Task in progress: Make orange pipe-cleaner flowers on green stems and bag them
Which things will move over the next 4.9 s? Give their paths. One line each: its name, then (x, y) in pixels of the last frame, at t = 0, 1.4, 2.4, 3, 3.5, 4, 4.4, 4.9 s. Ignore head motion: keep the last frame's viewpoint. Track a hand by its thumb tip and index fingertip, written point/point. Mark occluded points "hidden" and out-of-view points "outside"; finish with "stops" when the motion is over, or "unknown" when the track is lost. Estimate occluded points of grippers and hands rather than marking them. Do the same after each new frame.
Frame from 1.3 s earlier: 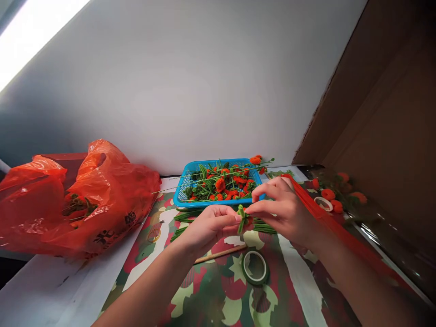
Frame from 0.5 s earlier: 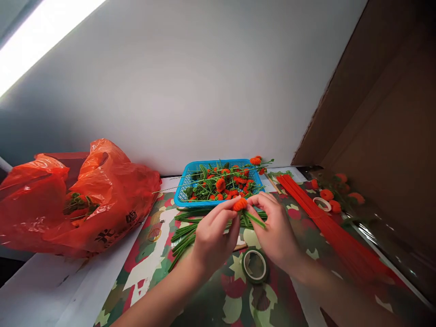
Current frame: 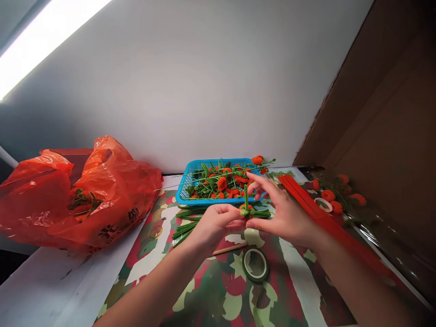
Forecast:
orange pipe-cleaner flower with green stem: (246, 208) (246, 210) (251, 244) (249, 237) (248, 233) (245, 247) (253, 224) (244, 229)
left hand: (249, 211)/(241, 221) (250, 211)/(249, 205) (258, 234)/(249, 240) (254, 226)/(253, 234) (244, 238)/(247, 241) (247, 240)/(247, 242) (242, 223)/(242, 230) (244, 228)/(244, 230)
right hand: (249, 218)/(247, 176) (254, 216)/(247, 194) (262, 226)/(253, 236) (255, 224)/(258, 231) (251, 229)/(269, 239) (254, 235)/(260, 247) (249, 222)/(256, 230) (251, 220)/(245, 207)

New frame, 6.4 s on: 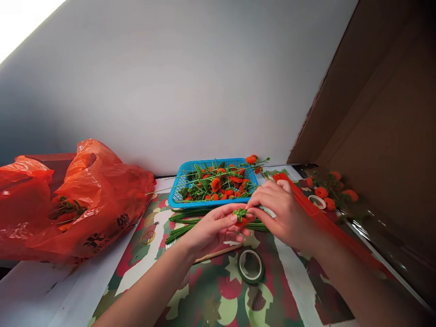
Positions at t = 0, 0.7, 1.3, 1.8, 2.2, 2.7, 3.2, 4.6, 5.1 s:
left hand: (239, 216)/(249, 207) (251, 226)/(250, 214) (247, 222)/(250, 215) (243, 214)/(243, 211) (240, 211)/(240, 210) (239, 215)/(244, 213) (238, 211)/(239, 211) (236, 207)/(239, 201) (242, 212)/(244, 212)
right hand: (251, 206)/(252, 215) (252, 215)/(255, 220) (249, 215)/(258, 230) (246, 216)/(248, 225) (242, 207)/(250, 222) (246, 213)/(248, 223) (240, 215)/(248, 228) (242, 209)/(256, 221) (246, 212)/(257, 228)

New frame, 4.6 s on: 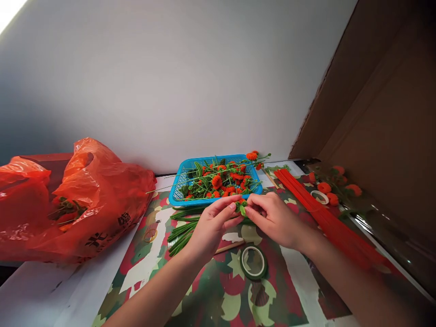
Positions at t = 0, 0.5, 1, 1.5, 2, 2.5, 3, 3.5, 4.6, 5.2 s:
orange pipe-cleaner flower with green stem: (241, 208) (244, 217) (238, 209) (240, 212) (232, 257) (239, 248) (244, 251) (246, 250) (244, 260) (245, 263)
roll of green floral tape: (253, 263) (253, 263) (253, 263) (253, 263) (262, 245) (261, 252) hidden hidden (255, 237) (255, 237)
left hand: (237, 205)/(240, 198) (244, 209)/(245, 209) (240, 209)/(237, 204) (242, 214)/(240, 211) (236, 257)/(234, 257) (244, 247)/(242, 246) (244, 253)/(248, 250) (246, 250)/(247, 255) (248, 261)/(242, 262) (250, 260)/(237, 248)
right hand: (244, 207)/(258, 218) (247, 209)/(259, 225) (249, 200)/(263, 215) (244, 210)/(251, 222) (266, 259)/(269, 260) (265, 269)/(269, 277) (248, 249)/(250, 254) (248, 249)/(250, 255) (248, 254)/(247, 258) (248, 256)/(252, 262)

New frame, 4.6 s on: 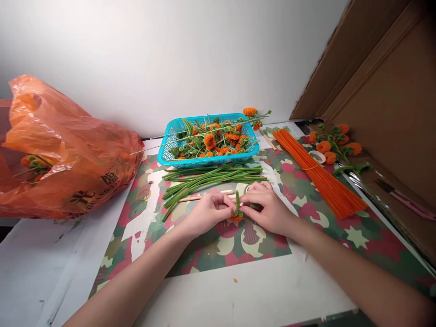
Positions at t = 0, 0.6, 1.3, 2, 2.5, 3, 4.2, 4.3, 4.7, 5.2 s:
orange pipe-cleaner flower with green stem: (236, 212) (237, 214) (240, 201) (239, 210) (241, 200) (240, 202) (236, 204) (237, 204) (239, 204) (240, 215)
left hand: (240, 212)/(234, 213) (242, 210)/(230, 202) (242, 205)/(240, 201) (243, 203)/(236, 206) (244, 208)/(236, 198) (237, 197)/(239, 208) (241, 208)/(240, 207) (239, 206)/(239, 208) (236, 206)/(238, 209) (243, 211)/(238, 217)
right hand: (241, 207)/(239, 210) (240, 209)/(244, 213) (242, 201)/(246, 207) (243, 203)/(241, 210) (248, 196)/(248, 201) (245, 200)/(246, 205) (244, 201)/(244, 208) (243, 202)/(247, 210) (243, 201)/(245, 208) (241, 208)/(240, 212)

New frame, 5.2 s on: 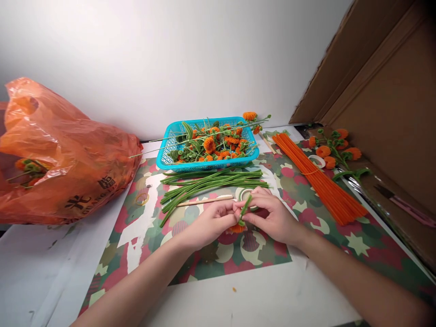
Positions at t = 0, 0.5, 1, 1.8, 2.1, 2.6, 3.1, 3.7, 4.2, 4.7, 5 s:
orange pipe-cleaner flower with green stem: (240, 222) (238, 213) (234, 211) (238, 224) (238, 215) (243, 208) (241, 215) (245, 206) (243, 207) (246, 216) (245, 217)
left hand: (243, 217)/(238, 223) (245, 219)/(243, 209) (235, 216)/(238, 220) (243, 220)/(237, 224) (241, 207)/(244, 211) (238, 213)/(240, 214) (240, 208)/(238, 218) (242, 214)/(244, 212) (239, 211)/(241, 214) (245, 210)/(244, 219) (247, 209)/(243, 219)
right hand: (241, 214)/(239, 218) (244, 210)/(245, 214) (244, 211)/(238, 209) (245, 213)/(239, 218) (249, 208)/(245, 214) (246, 208)/(244, 214) (247, 207)/(250, 216) stops

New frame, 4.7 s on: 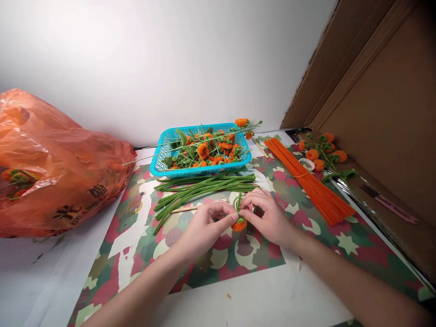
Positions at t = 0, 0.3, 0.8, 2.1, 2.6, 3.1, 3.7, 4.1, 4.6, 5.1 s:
orange pipe-cleaner flower with green stem: (239, 220) (239, 221) (241, 213) (235, 228) (233, 229) (235, 238) (234, 237) (234, 227) (239, 226) (235, 225)
left hand: (238, 214)/(237, 224) (240, 213)/(236, 223) (237, 215)/(242, 216) (233, 218)/(234, 229) (232, 222)/(233, 230) (239, 234)/(236, 239) (242, 233)/(237, 241) (241, 222)/(239, 233) (242, 227)/(238, 242) (245, 229)/(242, 217)
right hand: (239, 209)/(242, 216) (240, 211)/(243, 217) (240, 208)/(242, 212) (240, 221)/(238, 221) (236, 224)/(237, 230) (239, 226)/(239, 228) (239, 225)/(247, 231) (238, 216)/(245, 224) (241, 223)/(242, 228) (244, 215)/(244, 221)

